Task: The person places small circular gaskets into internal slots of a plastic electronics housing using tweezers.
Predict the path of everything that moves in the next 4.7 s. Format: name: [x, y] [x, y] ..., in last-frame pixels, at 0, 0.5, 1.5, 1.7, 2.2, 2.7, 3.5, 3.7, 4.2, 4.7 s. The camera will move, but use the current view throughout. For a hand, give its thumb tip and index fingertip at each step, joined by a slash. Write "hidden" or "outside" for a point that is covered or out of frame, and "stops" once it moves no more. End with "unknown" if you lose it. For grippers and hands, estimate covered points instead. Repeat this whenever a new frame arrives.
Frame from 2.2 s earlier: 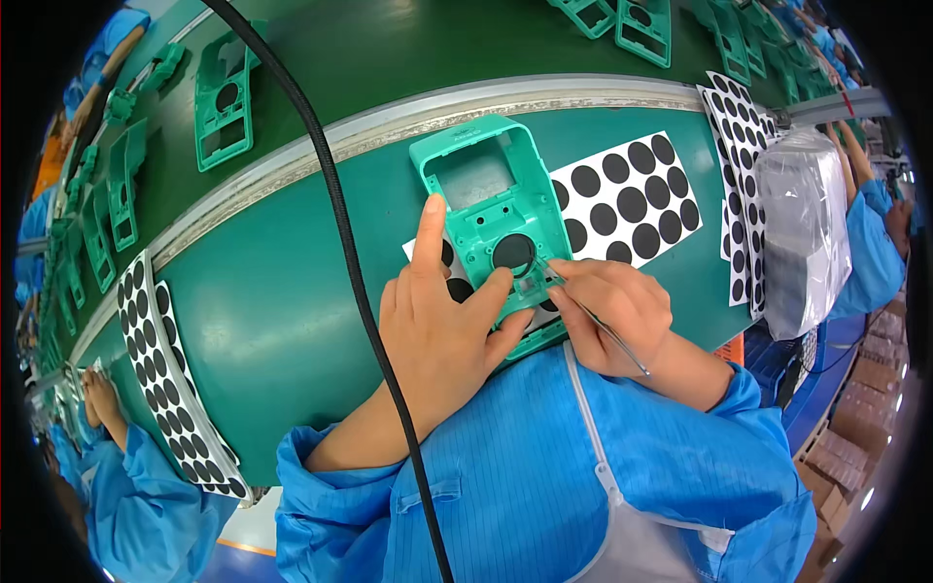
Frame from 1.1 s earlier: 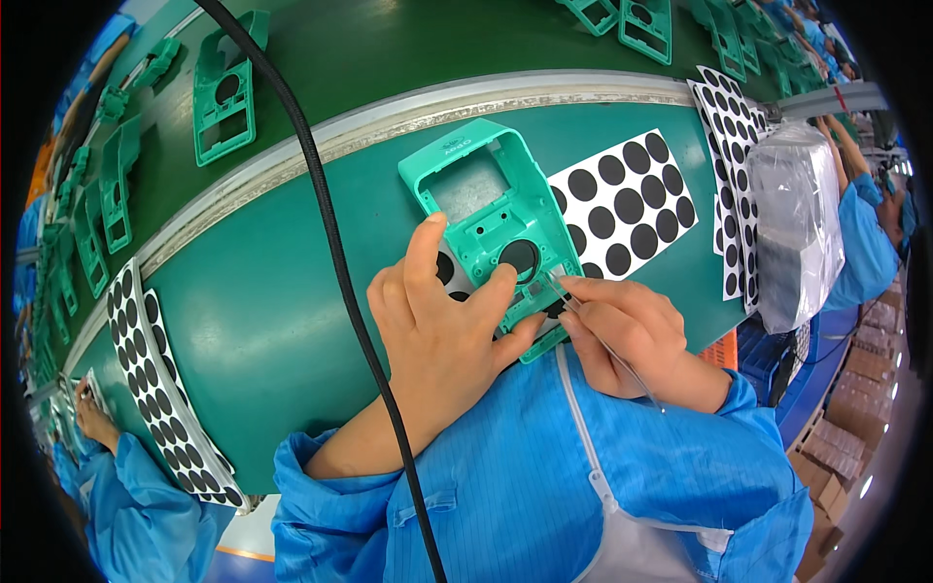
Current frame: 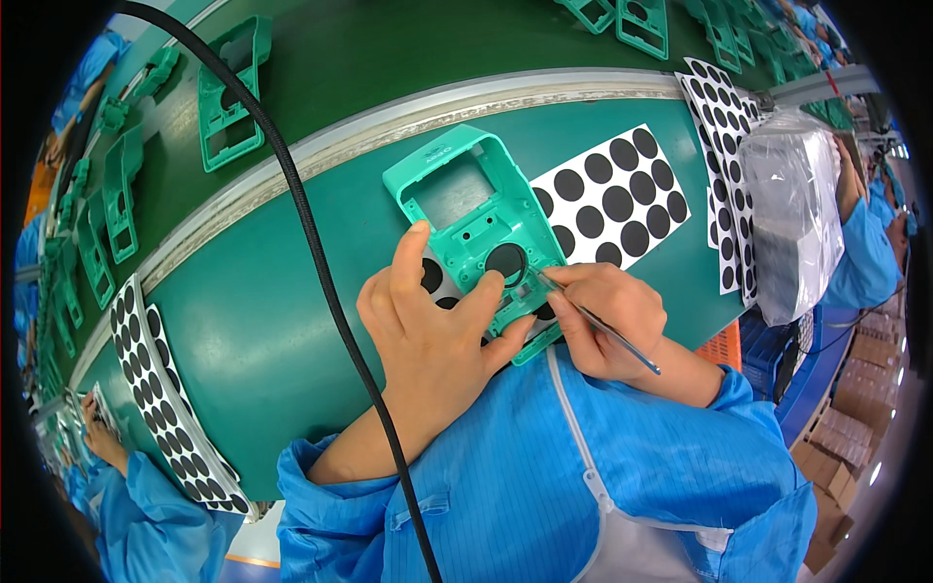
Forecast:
metal tweezers: [598, 321] [605, 306] [612, 307] [611, 308] [601, 313] [593, 326] [596, 322] [589, 330] [592, 326] [614, 308]
right hand: [552, 294]/[563, 291] [558, 295]/[568, 289] [564, 298]/[575, 289] [562, 298]/[573, 288] [555, 296]/[568, 293] [553, 305]/[556, 298] [551, 297]/[566, 293] [549, 294]/[565, 293] [549, 298]/[556, 290] [568, 289]/[585, 289]

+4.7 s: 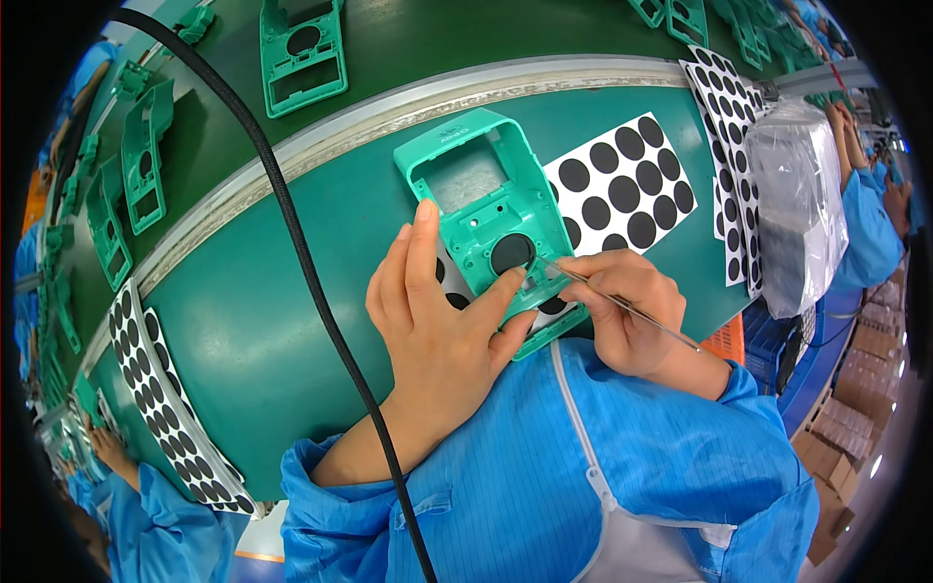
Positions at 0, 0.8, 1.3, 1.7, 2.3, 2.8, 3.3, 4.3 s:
green plastic housing: [493, 230] [496, 229] [498, 228] [498, 229] [510, 227] [529, 233] outside outside
metal tweezers: [620, 303] [620, 296] [618, 294] [613, 291] [596, 311] [586, 273] [622, 223] [675, 141]
black circular gasket: [512, 254] [514, 253] [518, 253] [518, 254] [528, 253] [551, 265] outside outside
left hand: [526, 312]/[510, 277] [513, 317]/[510, 277] [512, 317]/[510, 277] [512, 317]/[509, 280] [516, 317]/[484, 251] [510, 314]/[423, 235] [505, 307]/[485, 234] [565, 290]/[559, 223]
right hand: [572, 283]/[590, 284] [570, 284]/[575, 282] [566, 281]/[577, 270] [566, 282]/[576, 278] [562, 279]/[564, 279] [560, 256]/[541, 201] outside [651, 139]/[649, 138]

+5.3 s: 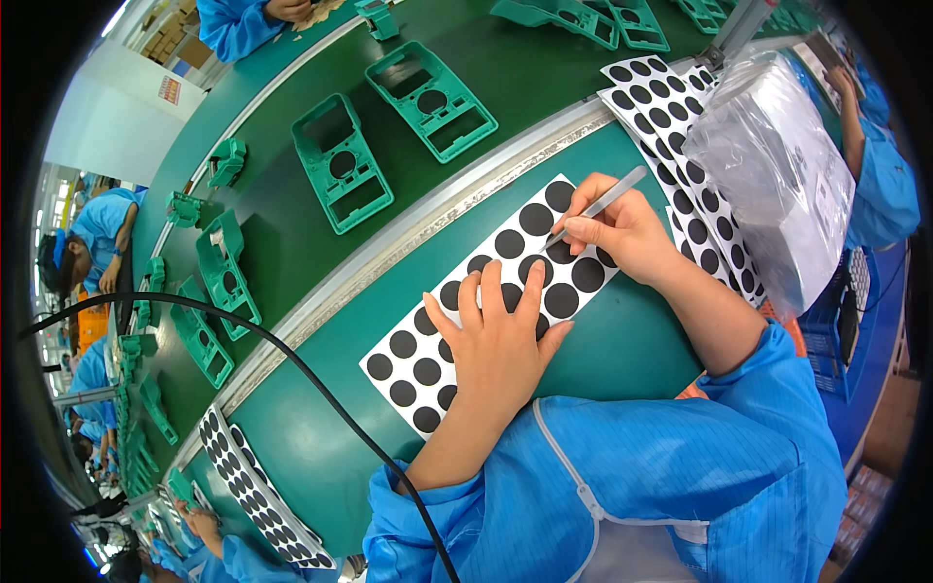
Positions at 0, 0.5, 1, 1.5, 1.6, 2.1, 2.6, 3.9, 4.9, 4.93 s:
green plastic housing: [201, 332] [201, 332] [201, 332] [201, 332] [201, 332] [203, 307] [236, 342] [407, 341] stops
metal tweezers: [595, 208] [590, 211] [593, 220] [599, 190] [595, 197] [613, 184] [611, 188] [514, 310] stops
black circular gasket: [535, 271] [535, 271] [530, 277] [528, 257] [532, 251] [545, 233] [545, 232] [428, 347] stops
left hand: [560, 326]/[537, 270] [556, 327]/[532, 272] [544, 324]/[527, 289] [545, 332]/[479, 265] [551, 337]/[490, 271] [236, 317]/[192, 333] [272, 344]/[226, 331] [418, 385]/[400, 358] [419, 387]/[407, 358] [419, 387]/[409, 358]
right hand: [567, 220]/[575, 215] [563, 226]/[571, 222] [576, 237]/[582, 229] [587, 188]/[591, 187] [591, 192]/[594, 186] [606, 177]/[602, 169] [599, 186]/[603, 182] [492, 318]/[492, 310] [482, 322]/[482, 316] [482, 323]/[481, 317]

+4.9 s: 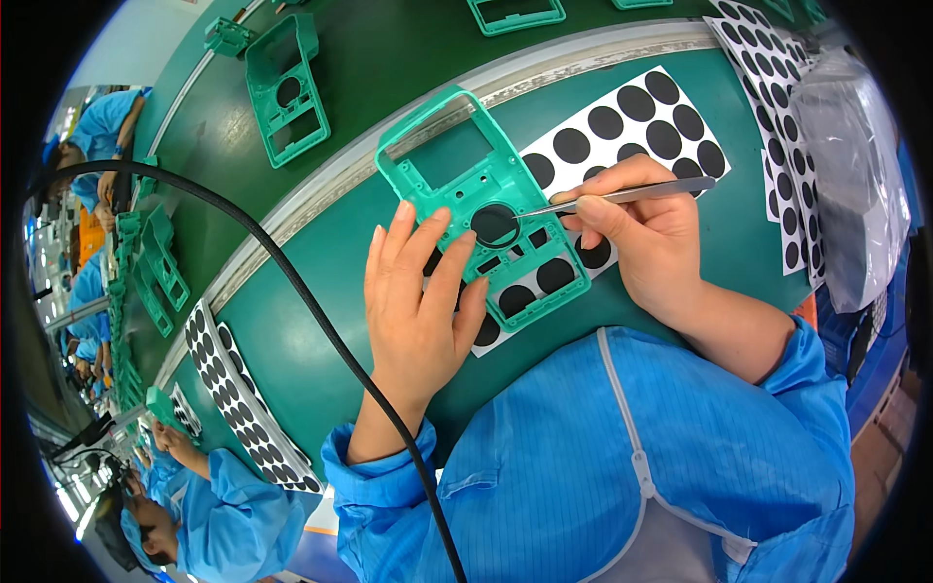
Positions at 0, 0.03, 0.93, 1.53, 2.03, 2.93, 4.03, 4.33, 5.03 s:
metal tweezers: [618, 198] [619, 198] [621, 210] [619, 216] [620, 218] [619, 219] [619, 218] [615, 228] [613, 241]
left hand: [471, 280]/[467, 238] [471, 280]/[470, 238] [478, 277]/[484, 226] [489, 278]/[492, 221] [498, 272]/[502, 215] [497, 270]/[504, 211] [499, 267]/[509, 210] [503, 268]/[511, 212] [502, 270]/[486, 209]
right hand: [584, 201]/[583, 194] [583, 201]/[582, 194] [572, 219]/[573, 201] [563, 221]/[570, 207] [566, 217]/[569, 204] [563, 220]/[572, 205] [562, 218]/[572, 204] [563, 220]/[567, 206] [568, 228]/[566, 216]

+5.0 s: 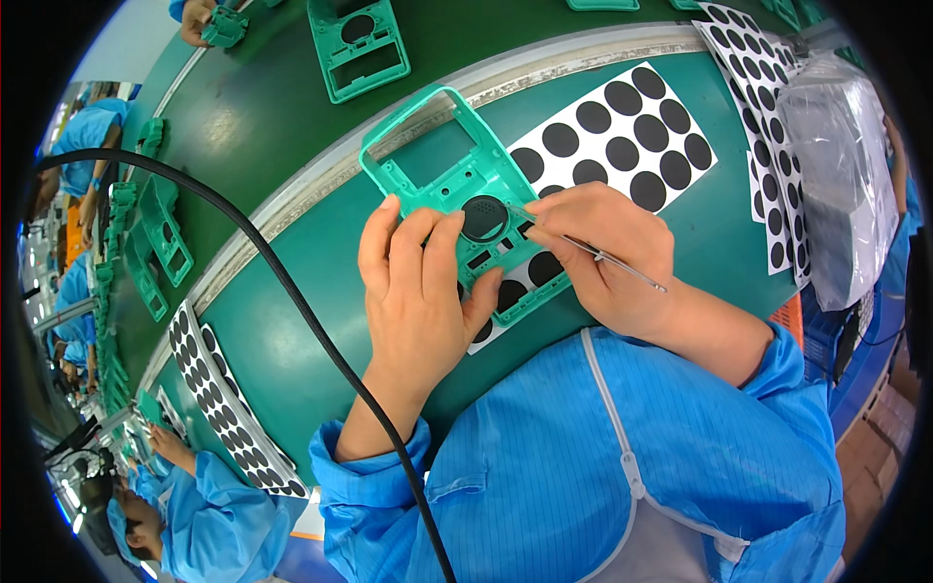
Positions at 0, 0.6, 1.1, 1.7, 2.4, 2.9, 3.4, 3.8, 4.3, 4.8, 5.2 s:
metal tweezers: [590, 249] [580, 263] [575, 297] [584, 285] [575, 289] [593, 250] [585, 244] [586, 249] [581, 226] [578, 228] [567, 244]
left hand: [478, 271]/[460, 213] [476, 274]/[454, 220] [481, 271]/[454, 225] [481, 274]/[459, 236] [479, 280]/[466, 247] [481, 278]/[470, 249] [484, 277]/[476, 248] [483, 279]/[479, 250] [486, 277]/[483, 247] [484, 276]/[461, 230] [485, 275]/[447, 215]
right hand: [544, 234]/[541, 225] [547, 258]/[541, 253] [544, 279]/[539, 272] [557, 275]/[550, 269] [551, 284]/[549, 270] [558, 251]/[543, 244] [555, 247]/[543, 241] [555, 249]/[536, 240] [544, 241]/[540, 234] [549, 240]/[530, 238] [531, 253]/[528, 242]

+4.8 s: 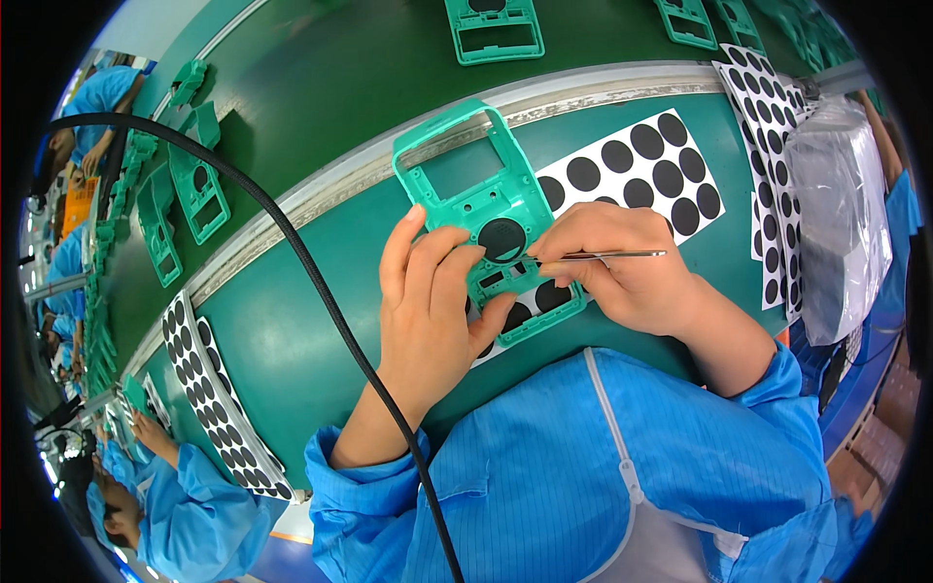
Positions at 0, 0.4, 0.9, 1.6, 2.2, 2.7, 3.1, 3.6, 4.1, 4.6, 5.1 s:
green plastic housing: [488, 222] [484, 221] [483, 222] [479, 221] [473, 214] [475, 208] [388, 22] stops
metal tweezers: [592, 257] [581, 271] [572, 270] [574, 279] [641, 251] [590, 285] [667, 264] [707, 147] [710, 178] stops
black circular gasket: [501, 240] [497, 241] [497, 240] [492, 240] [484, 229] [480, 220] [389, 23] stops
left hand: [494, 294]/[479, 248] [495, 294]/[468, 232] [494, 294]/[457, 224] [498, 291]/[455, 225] [484, 279]/[405, 210] [450, 246]/[410, 190] [346, 69]/[313, 58] [606, 275]/[624, 216] [612, 295]/[636, 241] [617, 302]/[643, 243] [619, 300]/[642, 240]
right hand: [563, 265]/[547, 263] [546, 277]/[545, 266] [538, 273]/[534, 263] [541, 273]/[536, 272] [589, 247]/[595, 237] [562, 263]/[562, 263] [606, 237]/[624, 227] [686, 143]/[683, 141] [686, 193]/[686, 188] [678, 194]/[682, 192] [677, 197]/[683, 194]

